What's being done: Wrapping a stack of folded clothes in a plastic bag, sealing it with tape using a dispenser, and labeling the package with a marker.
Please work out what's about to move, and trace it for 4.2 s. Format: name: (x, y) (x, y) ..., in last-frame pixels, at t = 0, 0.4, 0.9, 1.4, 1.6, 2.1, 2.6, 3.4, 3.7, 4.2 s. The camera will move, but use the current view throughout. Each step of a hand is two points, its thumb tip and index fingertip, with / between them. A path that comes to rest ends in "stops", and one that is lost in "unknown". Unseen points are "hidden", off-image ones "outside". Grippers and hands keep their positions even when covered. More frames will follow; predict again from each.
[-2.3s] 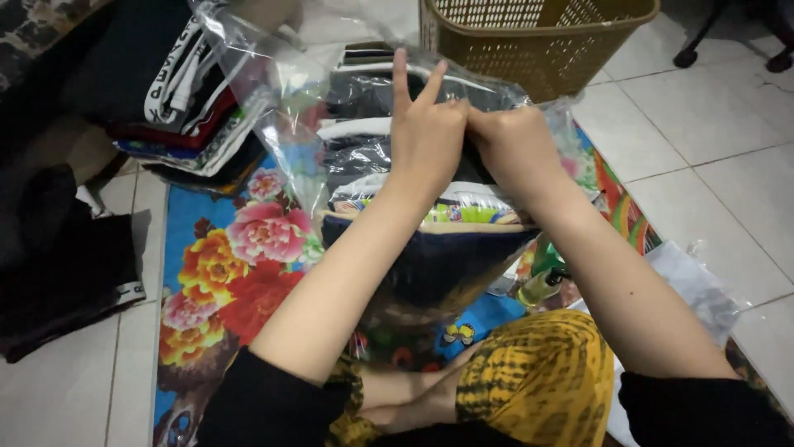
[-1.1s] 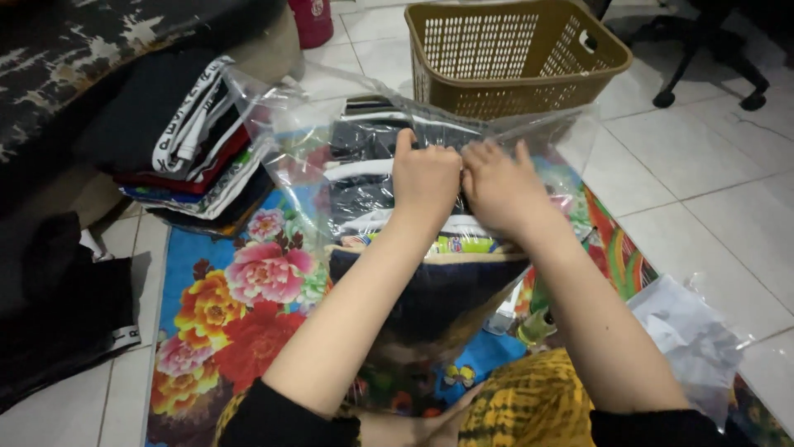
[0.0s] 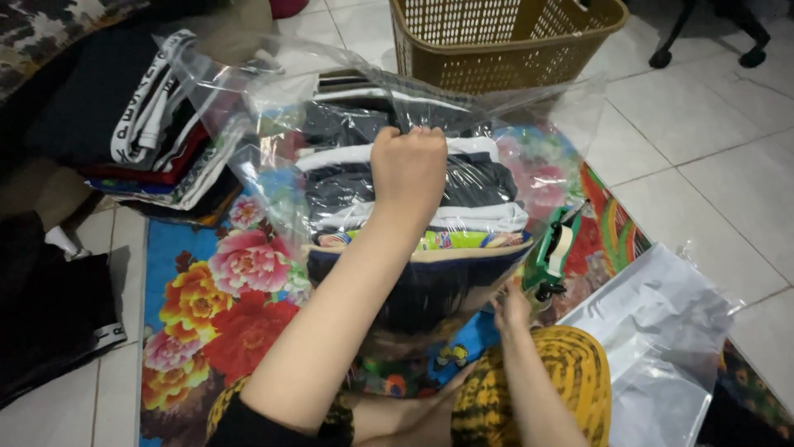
left hand: (429, 140)/(434, 147) (427, 135)/(435, 150) (423, 125)/(429, 147) (427, 128)/(430, 149) (428, 145)/(433, 150) (433, 136)/(438, 156) (430, 141)/(443, 103) (436, 134)/(435, 135) (435, 139)/(444, 122) (445, 149)/(412, 95)
right hand: (514, 273)/(504, 283) (498, 298)/(497, 307) (491, 300)/(494, 311) (498, 296)/(501, 297) (577, 242)/(629, 211) (469, 114)/(501, 104) (476, 130)/(493, 123) (484, 133)/(469, 106) (474, 148)/(443, 99) (461, 144)/(452, 145)

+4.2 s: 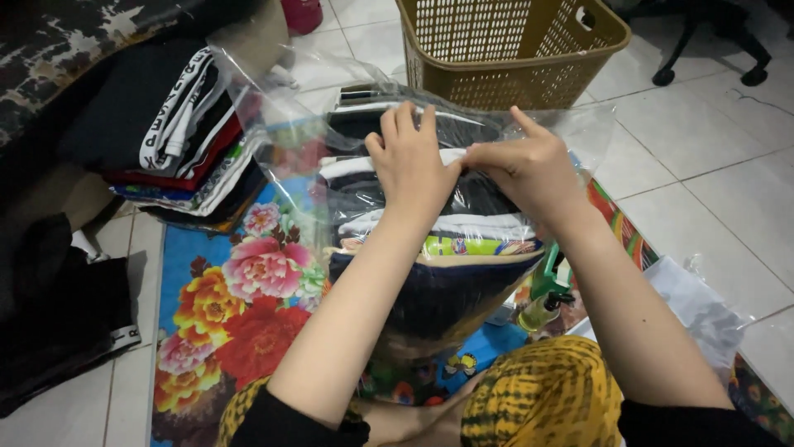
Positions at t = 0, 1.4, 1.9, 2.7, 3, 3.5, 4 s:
left hand: (460, 161)/(431, 111) (495, 210)/(472, 174) (455, 187)/(436, 151) (458, 178)/(437, 138) (426, 171)/(431, 130) (424, 134)/(426, 134) (417, 133)/(417, 141)
right hand: (475, 156)/(468, 156) (570, 236)/(559, 230) (504, 299)/(520, 290) (502, 318)/(495, 317) (499, 325)/(501, 324) (562, 148)/(540, 134) (452, 119)/(449, 134)

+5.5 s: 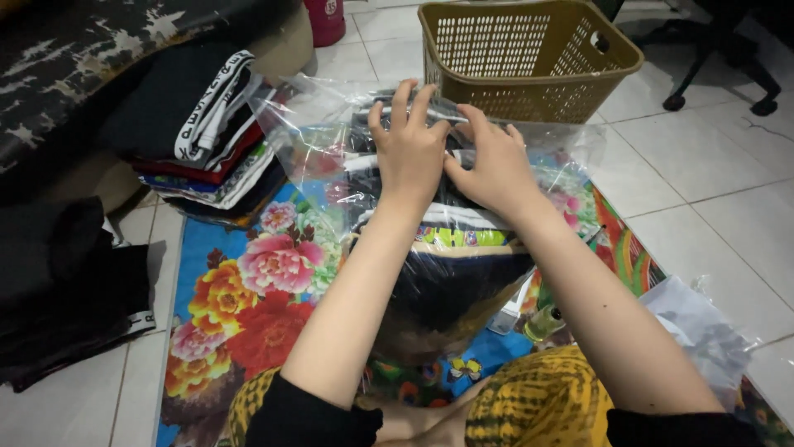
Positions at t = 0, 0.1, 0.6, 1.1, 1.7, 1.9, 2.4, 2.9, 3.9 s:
left hand: (440, 136)/(442, 132) (446, 127)/(443, 136) (433, 197)/(446, 186) (425, 189)/(436, 155) (416, 178)/(408, 128) (430, 172)/(444, 127) (468, 171)/(449, 156) (417, 157)/(413, 131) (413, 150)/(393, 113)
right hand: (447, 161)/(461, 107) (454, 156)/(454, 116) (454, 148)/(446, 128) (443, 170)/(435, 157) (439, 223)/(437, 188) (447, 213)/(441, 193) (481, 208)/(482, 187) (499, 305)/(518, 301) (508, 314)/(502, 310)

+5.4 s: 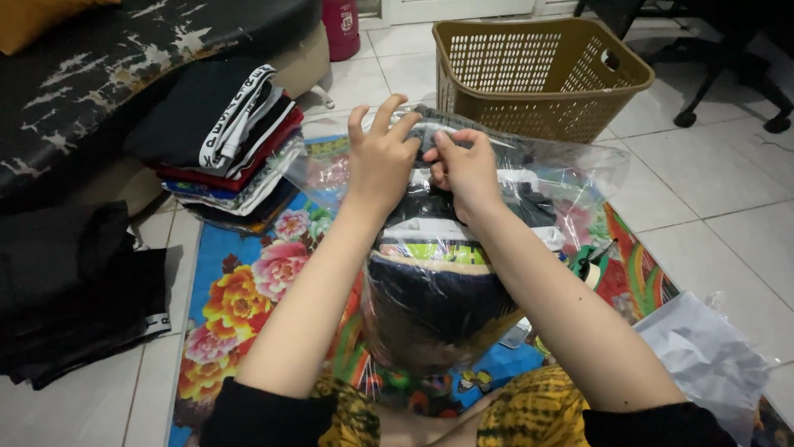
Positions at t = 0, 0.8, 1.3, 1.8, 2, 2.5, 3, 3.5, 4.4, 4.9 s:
left hand: (422, 130)/(417, 145) (421, 147)/(419, 154) (430, 143)/(426, 148) (422, 179)/(403, 162) (421, 180)/(401, 165) (419, 174)/(393, 165) (310, 160)/(299, 146) (360, 172)/(361, 131) (466, 213)/(458, 179) (468, 211)/(457, 180)
right hand: (442, 133)/(458, 136) (446, 141)/(451, 145) (429, 180)/(428, 137) (435, 171)/(427, 165) (434, 183)/(422, 178) (403, 261)/(431, 210) (405, 258)/(429, 212) (615, 290)/(599, 288) (519, 312)/(513, 312) (503, 353)/(508, 367)

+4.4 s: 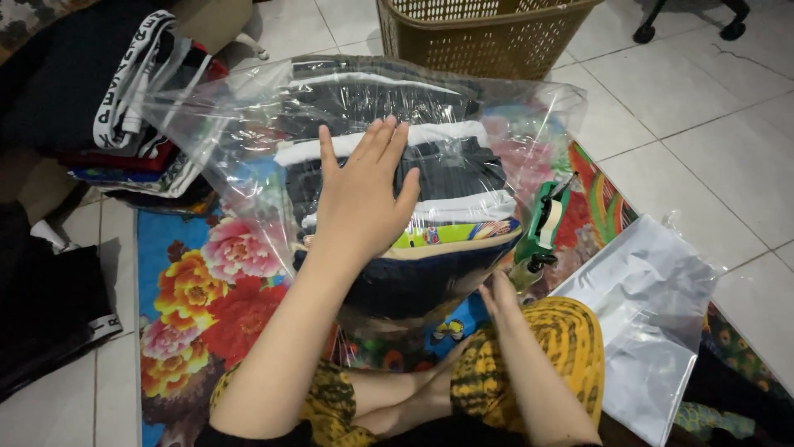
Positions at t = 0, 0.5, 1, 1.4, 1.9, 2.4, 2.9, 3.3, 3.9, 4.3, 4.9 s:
clear plastic bag of folded clothes: (395, 209) (402, 210) (417, 200) (414, 200) (414, 200) (414, 200) (414, 200) (410, 206) (413, 215) (411, 218) (401, 208)
strip of clear tape: hidden hidden hidden (368, 90) (345, 106) (333, 121) (337, 110) (325, 102) hidden hidden hidden
left hand: (416, 172)/(402, 130) (417, 170)/(402, 132) (325, 142)/(325, 117) (344, 97)/(320, 110) (308, 110)/(312, 107) (315, 113)/(321, 113) (330, 103)/(296, 100) (320, 100)/(292, 96) (325, 175)/(337, 143) (330, 167)/(309, 117) (195, 141)/(191, 128)
right hand: (489, 259)/(484, 258) (477, 297)/(483, 309) (558, 189)/(635, 135) (394, 80)/(405, 80) (367, 87)/(381, 86) (350, 114)/(371, 108) (341, 115)/(365, 97) (346, 120)/(323, 102) (343, 171)/(329, 166) (341, 231)/(340, 177) (586, 90)/(566, 74)

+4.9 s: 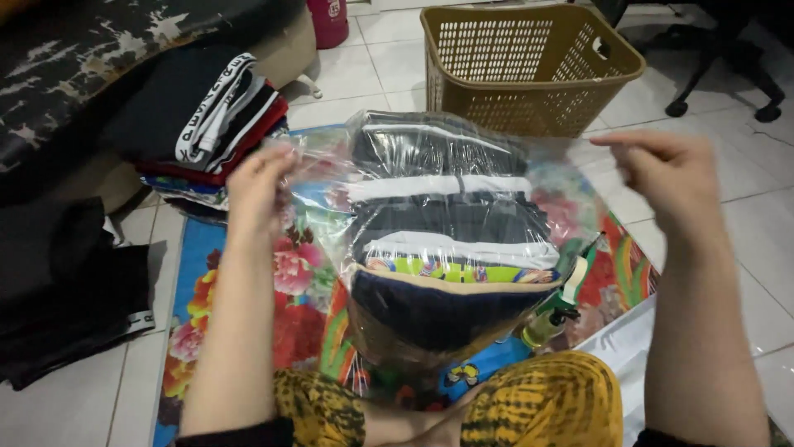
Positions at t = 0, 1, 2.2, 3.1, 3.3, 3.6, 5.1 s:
clear plastic bag of folded clothes: (447, 236) (446, 237) (444, 258) (445, 262) (447, 266) (440, 275) (416, 268)
left hand: (287, 161)/(285, 150) (381, 233)/(301, 195) (413, 176)/(395, 140) (435, 226)/(421, 129) (429, 217)/(420, 139) (411, 232)/(419, 181) (398, 253)/(418, 226)
right hand: (623, 154)/(605, 139) (565, 145)/(523, 146) (426, 120)/(428, 116) (454, 206)/(437, 193) (451, 239)/(431, 225) (442, 261)/(416, 244) (436, 263)/(422, 244)

